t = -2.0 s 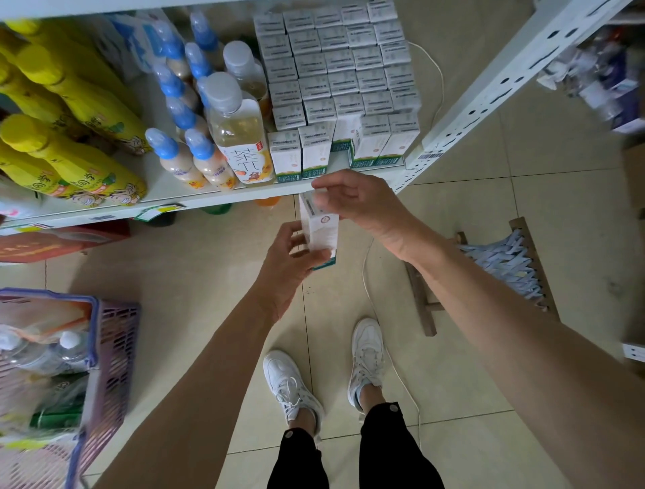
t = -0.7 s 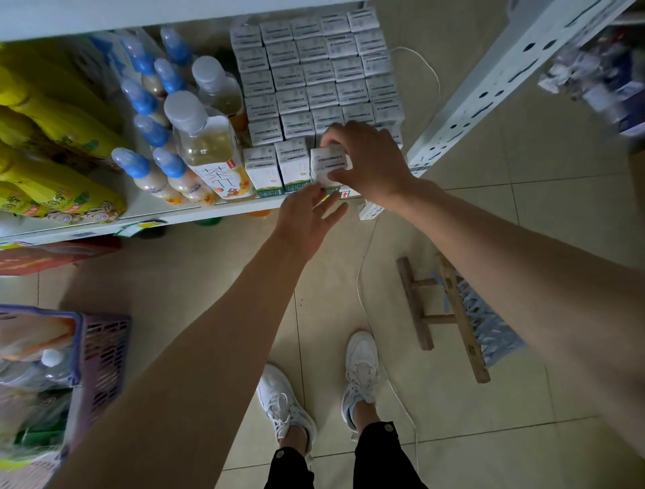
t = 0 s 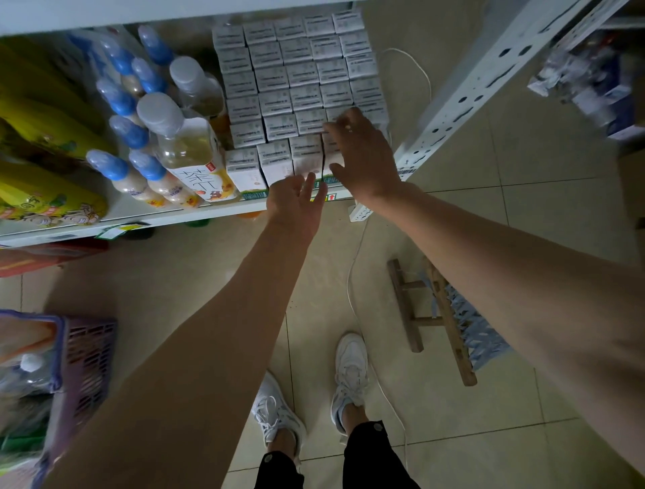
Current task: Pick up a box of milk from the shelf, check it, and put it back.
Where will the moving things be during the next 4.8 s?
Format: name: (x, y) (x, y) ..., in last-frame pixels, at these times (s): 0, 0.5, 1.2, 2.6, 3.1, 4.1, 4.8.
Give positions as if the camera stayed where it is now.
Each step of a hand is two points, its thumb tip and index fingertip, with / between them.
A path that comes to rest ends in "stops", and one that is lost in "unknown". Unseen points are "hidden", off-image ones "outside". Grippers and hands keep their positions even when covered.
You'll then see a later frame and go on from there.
white and green milk carton: (333, 154) (340, 175) (322, 240) (321, 242) (324, 255) (343, 188) (338, 159)
left hand: (305, 190)/(313, 173) (316, 201)/(311, 193) (313, 269)/(317, 237) (300, 247)/(328, 246) (318, 277)/(323, 261) (340, 221)/(325, 203) (341, 184)/(345, 168)
right hand: (339, 162)/(330, 133) (346, 187)/(343, 159) (321, 251)/(320, 219) (348, 206)/(337, 246) (355, 191)/(337, 217) (346, 197)/(344, 169) (347, 163)/(339, 140)

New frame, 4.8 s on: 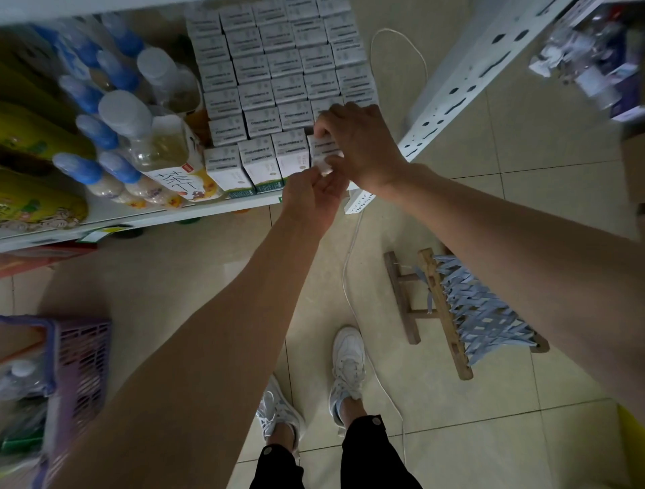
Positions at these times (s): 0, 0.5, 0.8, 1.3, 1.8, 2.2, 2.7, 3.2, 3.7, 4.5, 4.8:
white and green milk carton: (353, 147) (351, 149) (349, 150) (334, 226) (300, 244) (315, 246) (317, 242) (324, 251) (335, 226) (352, 153) (351, 146)
left hand: (329, 182)/(332, 165) (326, 180)/(334, 168) (328, 179)/(334, 169) (332, 255)/(329, 221) (305, 277)/(309, 239) (302, 285)/(302, 252) (286, 267)/(315, 262) (308, 279)/(330, 278) (326, 262)/(325, 227) (351, 180)/(361, 173) (355, 179)/(364, 165)
right hand: (335, 159)/(326, 134) (369, 141)/(355, 114) (369, 141)/(361, 141) (336, 243)/(336, 210) (299, 270)/(305, 234) (319, 223)/(323, 202) (353, 205)/(336, 211) (345, 209)/(334, 216) (337, 241)/(338, 204) (367, 140)/(363, 130) (359, 152)/(355, 125)

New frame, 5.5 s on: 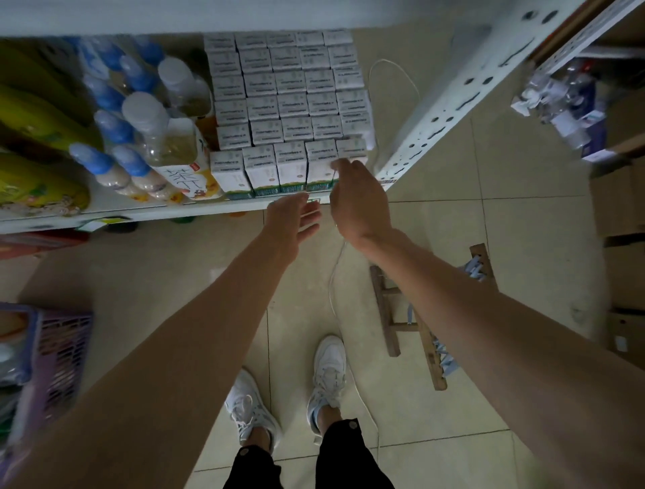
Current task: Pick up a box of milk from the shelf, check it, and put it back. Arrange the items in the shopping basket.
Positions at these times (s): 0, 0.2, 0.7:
left hand: (307, 200)/(313, 197) (251, 216)/(263, 216) (8, 339)/(21, 337)
right hand: (344, 184)/(334, 163) (281, 206)/(274, 200) (48, 301)/(60, 298)

